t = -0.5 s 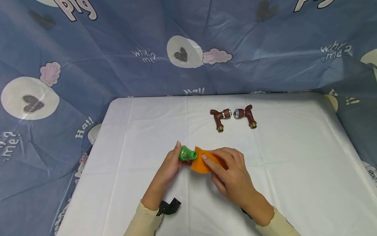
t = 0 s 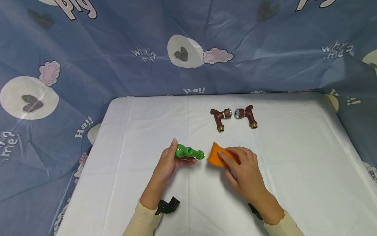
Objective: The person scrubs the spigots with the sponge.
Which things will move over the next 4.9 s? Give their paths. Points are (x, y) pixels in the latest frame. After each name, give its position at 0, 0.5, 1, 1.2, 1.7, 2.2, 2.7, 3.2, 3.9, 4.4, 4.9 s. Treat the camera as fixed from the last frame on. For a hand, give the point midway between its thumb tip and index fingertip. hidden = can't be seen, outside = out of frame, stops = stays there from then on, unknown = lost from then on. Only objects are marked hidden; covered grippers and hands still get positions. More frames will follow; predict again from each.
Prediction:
green spigot: (188, 152) (186, 149) (190, 149) (190, 149) (189, 146) (200, 144) (192, 143) (189, 142) (194, 131) (199, 119) (200, 119)
orange sponge: (219, 156) (203, 159) (207, 159) (209, 162) (211, 162) (191, 159) (204, 156) (214, 148) (235, 148) (241, 148) (245, 150)
left hand: (181, 146) (181, 145) (184, 151) (181, 150) (179, 148) (185, 148) (183, 147) (181, 146) (184, 131) (186, 118) (188, 117)
right hand: (218, 160) (205, 162) (206, 163) (208, 166) (212, 167) (192, 164) (204, 160) (212, 153) (233, 151) (237, 151) (242, 151)

